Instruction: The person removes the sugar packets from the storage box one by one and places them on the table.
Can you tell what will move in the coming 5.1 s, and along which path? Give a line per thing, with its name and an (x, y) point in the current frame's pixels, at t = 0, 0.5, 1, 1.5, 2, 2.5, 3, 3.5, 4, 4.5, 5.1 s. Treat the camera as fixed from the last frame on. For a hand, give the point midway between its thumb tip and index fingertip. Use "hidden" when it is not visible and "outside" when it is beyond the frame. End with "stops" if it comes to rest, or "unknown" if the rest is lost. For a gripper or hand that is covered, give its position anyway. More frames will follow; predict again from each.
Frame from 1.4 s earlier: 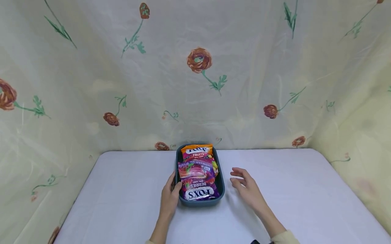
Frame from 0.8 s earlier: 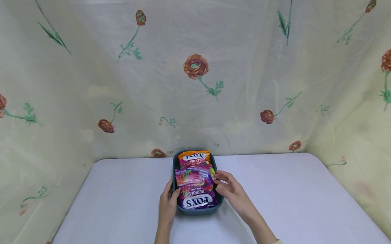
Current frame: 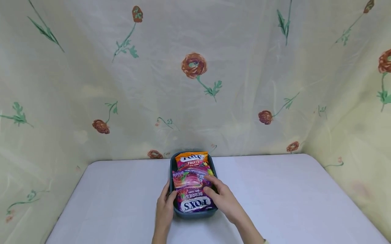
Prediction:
purple Fox's Berries candy bag: (192, 191) (190, 190) (191, 190) (191, 191) (190, 191) (187, 189) (186, 189) (188, 186) (197, 179) (210, 173) (221, 169)
right hand: (211, 177) (209, 183) (208, 185) (207, 185) (205, 183) (202, 182) (202, 181) (205, 175) (213, 168) (225, 162) (238, 159)

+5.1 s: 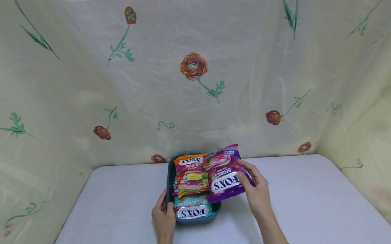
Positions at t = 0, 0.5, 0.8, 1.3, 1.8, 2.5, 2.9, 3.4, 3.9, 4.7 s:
purple Fox's Berries candy bag: (225, 174) (231, 172) (234, 172) (232, 176) (231, 180) (230, 183) stops
right hand: (243, 163) (249, 161) (251, 161) (248, 165) (247, 169) (249, 175) (247, 177) (249, 177) (253, 175) (231, 170)

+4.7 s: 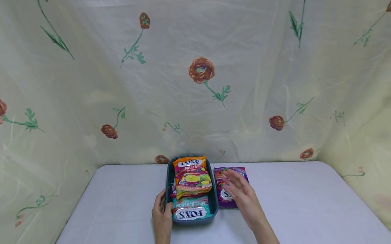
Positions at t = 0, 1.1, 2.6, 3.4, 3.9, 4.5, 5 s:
orange Fox's Fruits candy bag: (192, 176) (191, 176) (185, 178) (184, 178) (182, 179) (191, 180) (208, 180)
right hand: (234, 172) (205, 177) (200, 169) (198, 175) (198, 176) (206, 174) (227, 167)

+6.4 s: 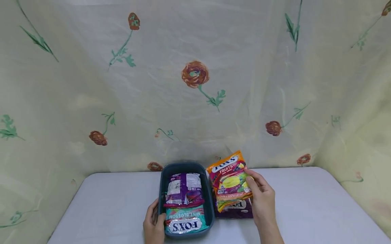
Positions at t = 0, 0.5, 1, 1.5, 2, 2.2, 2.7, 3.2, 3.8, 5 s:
orange Fox's Fruits candy bag: (230, 180) (243, 178) (250, 181) (259, 183) (264, 185) (264, 187) (264, 194) stops
right hand: (251, 167) (263, 168) (269, 168) (278, 171) (282, 173) (282, 175) (283, 184) (284, 189) (290, 185) (206, 183)

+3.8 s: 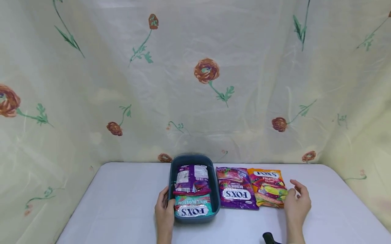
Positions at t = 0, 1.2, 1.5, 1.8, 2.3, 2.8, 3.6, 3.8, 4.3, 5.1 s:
right hand: (293, 180) (213, 174) (211, 174) (209, 174) (209, 174) (208, 172) (204, 172) (204, 171) (206, 169) (205, 167)

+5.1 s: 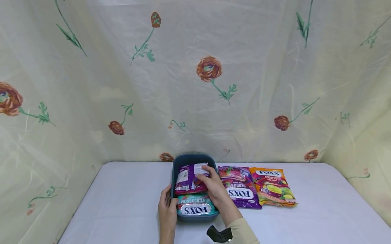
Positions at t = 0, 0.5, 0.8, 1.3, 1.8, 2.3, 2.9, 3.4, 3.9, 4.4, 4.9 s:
purple candy bag with white label panels: (192, 178) (193, 177) (192, 177) (192, 177) (192, 176) (193, 176) (195, 174) (203, 176) (211, 182) (216, 191) (218, 193)
right hand: (207, 167) (207, 166) (207, 166) (207, 165) (207, 164) (208, 163) (212, 162) (220, 164) (228, 170) (233, 178) (236, 180)

